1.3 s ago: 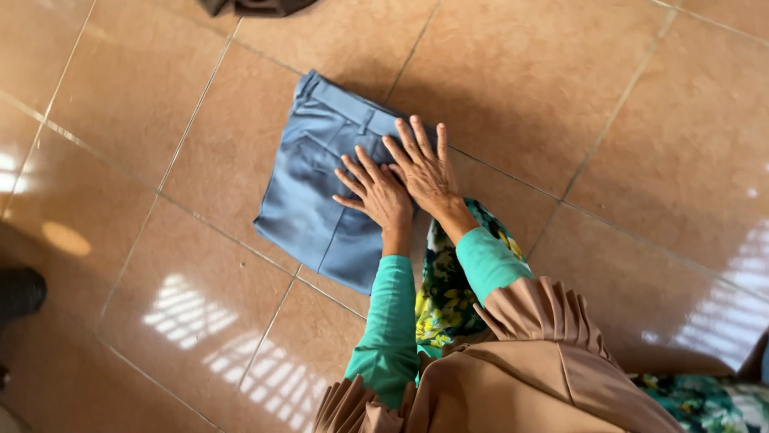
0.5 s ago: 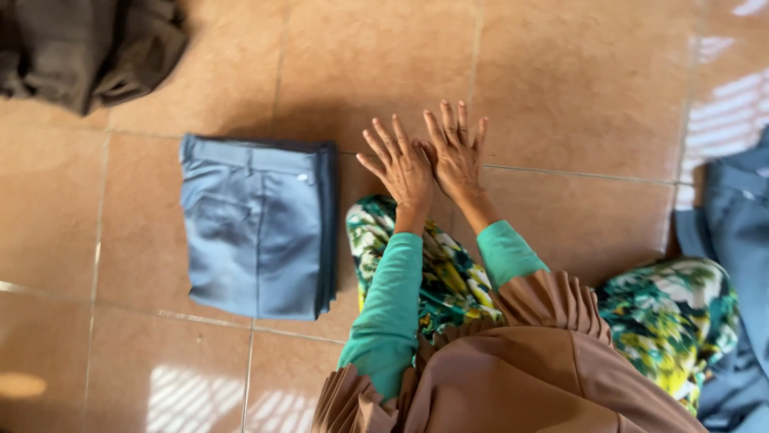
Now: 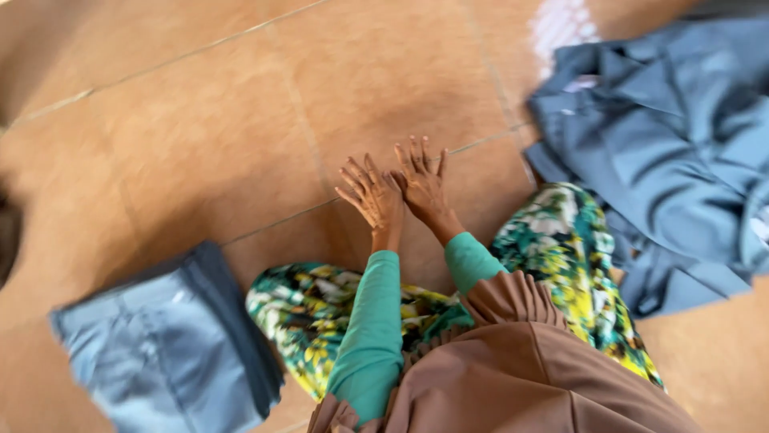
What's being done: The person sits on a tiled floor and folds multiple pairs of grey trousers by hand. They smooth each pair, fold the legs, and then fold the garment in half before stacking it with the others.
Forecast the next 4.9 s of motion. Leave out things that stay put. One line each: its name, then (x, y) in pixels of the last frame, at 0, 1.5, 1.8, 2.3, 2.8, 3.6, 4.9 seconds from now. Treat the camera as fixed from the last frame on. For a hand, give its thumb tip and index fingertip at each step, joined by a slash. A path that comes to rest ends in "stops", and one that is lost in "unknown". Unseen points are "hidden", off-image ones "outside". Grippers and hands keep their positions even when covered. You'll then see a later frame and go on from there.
grey-blue trousers: (661, 150) (733, 126) (636, 127) (584, 126) (381, 154) (314, 154) (228, 167)
left hand: (387, 175)/(365, 155) (494, 95)/(494, 89) (392, 139)/(385, 143) (379, 135)/(377, 143) (176, 226)/(185, 235) (162, 192)/(189, 190) (175, 165)/(193, 183)
right hand: (390, 172)/(397, 143) (654, 71)/(659, 67) (448, 156)/(444, 145) (451, 175)/(434, 162) (342, 205)/(345, 210) (365, 191)/(362, 184) (381, 43)/(396, 49)

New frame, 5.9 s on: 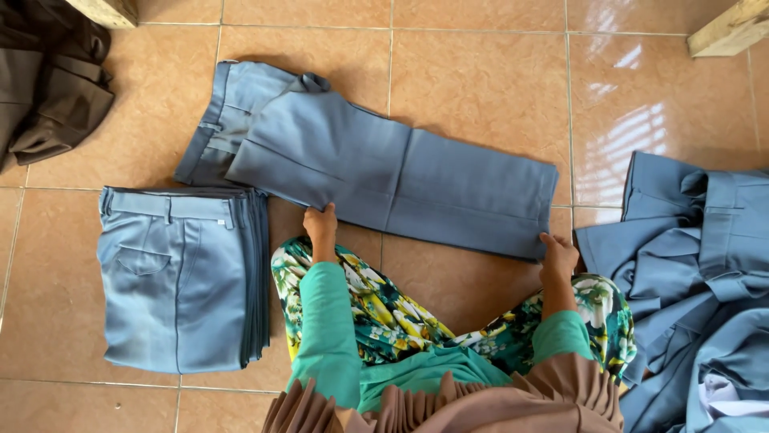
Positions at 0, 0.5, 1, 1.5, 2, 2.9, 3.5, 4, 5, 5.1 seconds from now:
grey-blue trousers: (373, 166) (372, 166) (371, 167) (374, 168) (365, 163) (345, 171) (345, 177) (342, 176) (351, 177) (351, 177)
left hand: (334, 207)/(323, 216) (337, 206)/(300, 211) (409, 182)/(405, 164) (415, 149)/(414, 127) (459, 173)/(459, 149) (398, 167)/(388, 140) (422, 201)/(414, 174) (422, 198)/(408, 173) (416, 192)/(406, 171) (402, 193)/(389, 173)
right hand: (541, 232)/(551, 237) (529, 231)/(549, 232) (534, 228)/(569, 222) (508, 195)/(527, 181) (477, 178)/(489, 158) (502, 170)/(517, 161) (500, 181)/(519, 174) (508, 185)/(539, 172) (465, 182)/(475, 161) (465, 182)/(476, 161)

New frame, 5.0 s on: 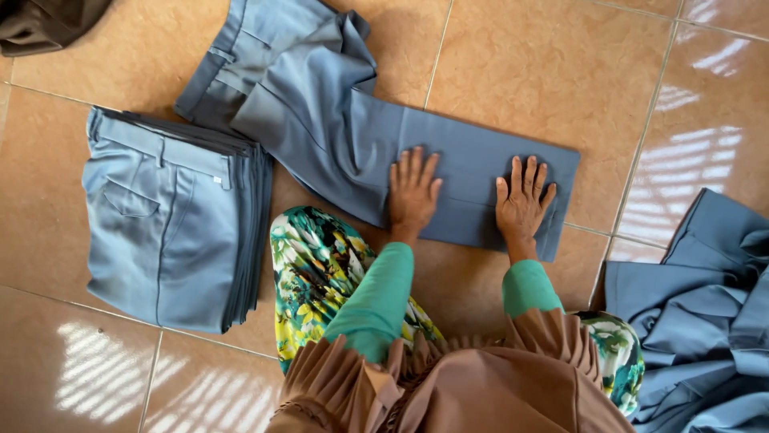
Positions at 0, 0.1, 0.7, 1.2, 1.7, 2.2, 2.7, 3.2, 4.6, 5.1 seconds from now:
grey-blue trousers: (373, 147) (373, 146) (376, 146) (384, 149) (487, 184) (408, 135) (410, 136) (411, 138) (454, 174) (476, 176)
left hand: (441, 179)/(436, 154) (426, 178)/(416, 152) (429, 193)/(416, 168) (430, 197)/(417, 178) (569, 264)/(567, 244) (399, 152)/(403, 162) (460, 187)/(467, 163) (441, 166)/(446, 141) (487, 268)/(497, 270) (398, 197)/(381, 180)
right hand: (499, 180)/(517, 158) (499, 180)/(518, 158) (544, 209)/(594, 203) (554, 221)/(570, 210) (719, 281)/(750, 248) (447, 175)/(477, 159) (476, 185)/(489, 166) (554, 220)/(578, 206) (458, 216)/(485, 192) (479, 221)/(496, 196)

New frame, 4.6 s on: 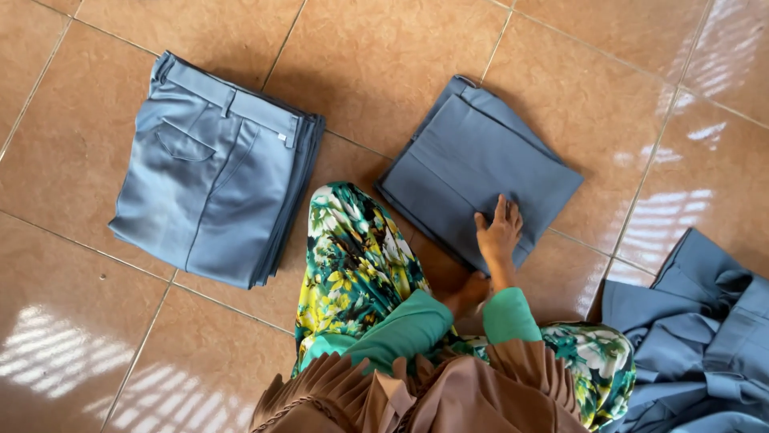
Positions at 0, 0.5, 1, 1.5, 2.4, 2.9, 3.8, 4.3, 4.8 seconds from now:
grey-blue trousers: (481, 174) (503, 177) (495, 185) (492, 179) (488, 189) (481, 196) (483, 171) stops
left hand: (495, 268)/(505, 271) (426, 187)/(414, 168) (472, 202)/(475, 180) (488, 177)/(491, 151) (423, 190)/(405, 160) (443, 201)/(410, 190) (482, 236)/(476, 213) (486, 201)/(496, 178) (503, 150)/(510, 124)
right hand: (479, 212)/(506, 195) (501, 217)/(519, 197) (478, 202)/(488, 183) (495, 180)/(513, 161) (525, 230)/(546, 213) (481, 274)/(509, 234) (509, 234)/(528, 225) (503, 201)/(523, 184) (509, 157)/(529, 139)

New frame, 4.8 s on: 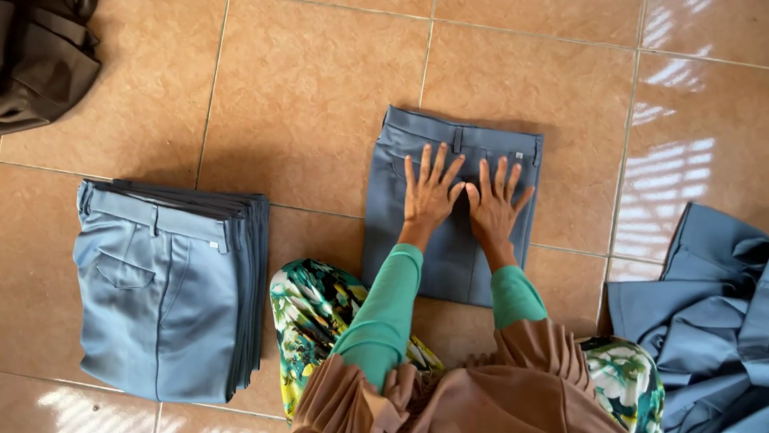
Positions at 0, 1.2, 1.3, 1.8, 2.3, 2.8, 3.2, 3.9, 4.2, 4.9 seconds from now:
grey-blue trousers: (451, 207) (452, 201) (451, 204) (453, 203) (456, 204) (447, 218) (465, 238) (151, 289) (172, 294) (169, 300)
left hand: (461, 182)/(460, 154) (362, 204)/(356, 201) (363, 219)/(358, 212) (365, 261)/(355, 265) (458, 294)/(453, 312) (448, 287)/(435, 286) (424, 292)/(422, 276) (157, 381)/(134, 372) (180, 378)/(160, 371) (147, 334)/(93, 338)
right hand: (470, 187)/(487, 162) (531, 224)/(534, 226) (524, 236)/(529, 238) (514, 303)/(524, 297) (506, 284)/(519, 286) (514, 239)/(518, 223) (537, 210)/(537, 188) (212, 227)/(238, 188) (225, 252)/(252, 207) (190, 235)/(173, 203)

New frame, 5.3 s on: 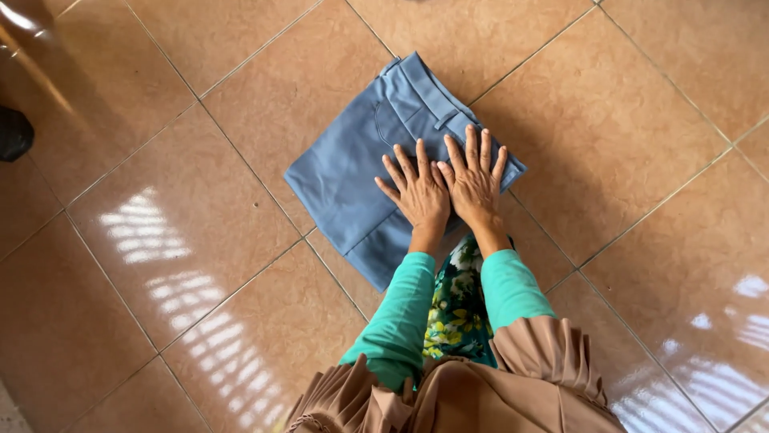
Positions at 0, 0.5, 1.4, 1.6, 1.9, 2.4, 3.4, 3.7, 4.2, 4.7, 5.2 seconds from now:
left hand: (434, 166)/(419, 142) (449, 168)/(434, 142) (623, 293)/(635, 266) (640, 330)/(655, 304) (648, 349)/(673, 331) (600, 427)/(612, 394) outside outside (768, 356)/(750, 343) (722, 322)/(689, 313) (653, 308)/(625, 303)
right hand: (440, 164)/(448, 137) (457, 166)/(469, 137) (623, 294)/(658, 289) (647, 331)/(682, 331) (660, 361)/(693, 365) outside outside outside outside (673, 393)/(731, 386) (660, 406)/(707, 395)

